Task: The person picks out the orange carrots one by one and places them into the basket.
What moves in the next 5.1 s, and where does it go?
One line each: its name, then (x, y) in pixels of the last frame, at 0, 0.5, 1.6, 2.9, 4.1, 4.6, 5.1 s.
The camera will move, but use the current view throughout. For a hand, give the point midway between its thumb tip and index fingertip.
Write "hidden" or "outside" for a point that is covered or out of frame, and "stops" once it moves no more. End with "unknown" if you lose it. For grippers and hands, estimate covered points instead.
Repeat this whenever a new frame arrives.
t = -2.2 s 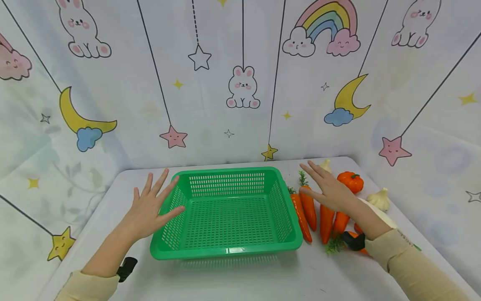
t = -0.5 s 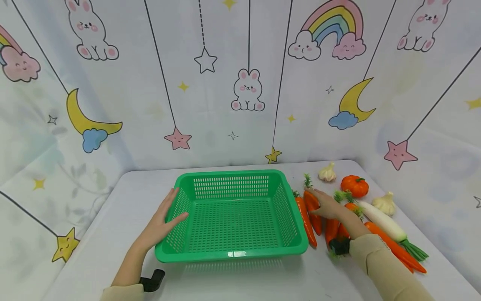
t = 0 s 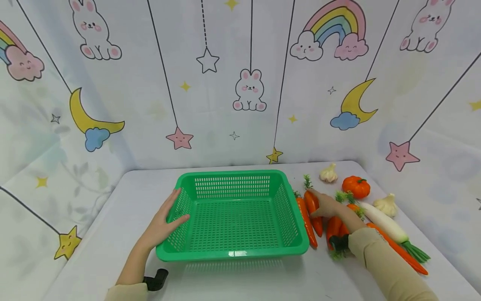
orange carrot with green top: (314, 212) (316, 207) (305, 193) (243, 202) (220, 221) (209, 225) (200, 226)
right hand: (310, 204) (313, 198) (303, 184) (238, 191) (212, 216) (202, 218) (194, 218)

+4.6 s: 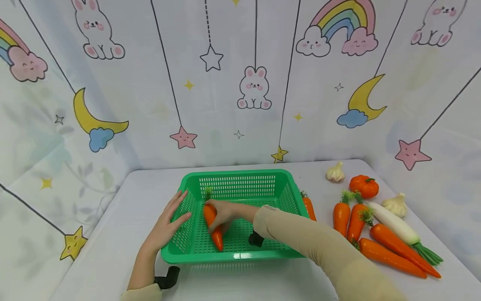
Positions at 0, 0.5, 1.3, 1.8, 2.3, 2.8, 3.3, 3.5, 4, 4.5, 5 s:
right hand: (207, 219) (199, 219) (201, 209) (214, 208) (241, 203) (275, 203) (297, 192) (301, 192) (309, 194) (307, 202) (306, 212)

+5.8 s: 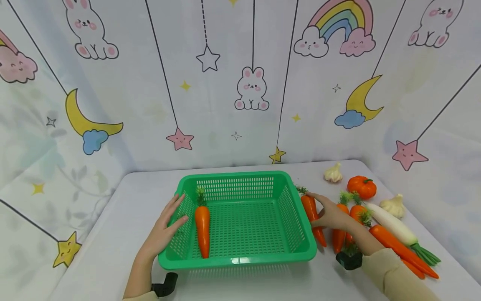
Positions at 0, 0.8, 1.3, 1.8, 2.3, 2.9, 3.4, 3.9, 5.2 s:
orange carrot with green top: (313, 219) (317, 205) (310, 200) (291, 198) (265, 197) (246, 203) (230, 214) (222, 220) (217, 228)
right hand: (309, 210) (313, 194) (307, 188) (286, 186) (261, 185) (240, 194) (224, 206) (216, 213) (210, 220)

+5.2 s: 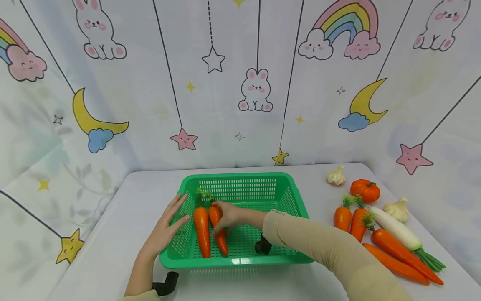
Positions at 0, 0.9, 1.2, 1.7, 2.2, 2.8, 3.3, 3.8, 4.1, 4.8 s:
right hand: (212, 220) (213, 211) (228, 203) (258, 198) (294, 193) (327, 191) (338, 200) (337, 209) (338, 210) (329, 219)

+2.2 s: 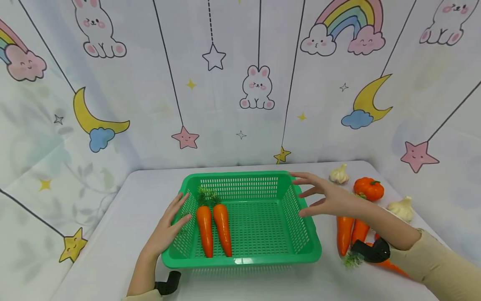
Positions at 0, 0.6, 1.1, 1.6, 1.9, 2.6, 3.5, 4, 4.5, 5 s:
orange carrot with green top: (345, 230) (345, 230) (345, 230) (345, 230) (345, 230) (337, 225) (331, 209) (316, 206) (286, 201) (261, 200)
right hand: (296, 192) (330, 190) (341, 200) (340, 208) (341, 209) (332, 218) (330, 197) (314, 191) (283, 189) (256, 188)

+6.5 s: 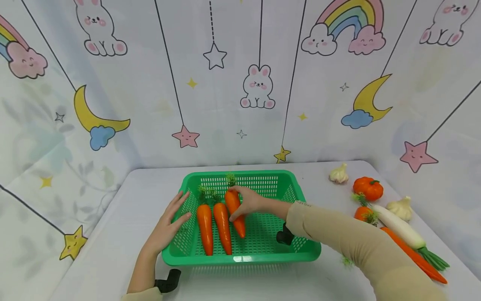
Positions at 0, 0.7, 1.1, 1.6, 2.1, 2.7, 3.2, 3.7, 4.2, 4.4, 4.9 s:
orange carrot with green top: (236, 212) (236, 222) stops
right hand: (230, 205) (230, 214) (233, 210) (245, 198) (295, 194) (347, 200) (370, 213) (394, 231) (396, 237) (394, 239) (392, 245)

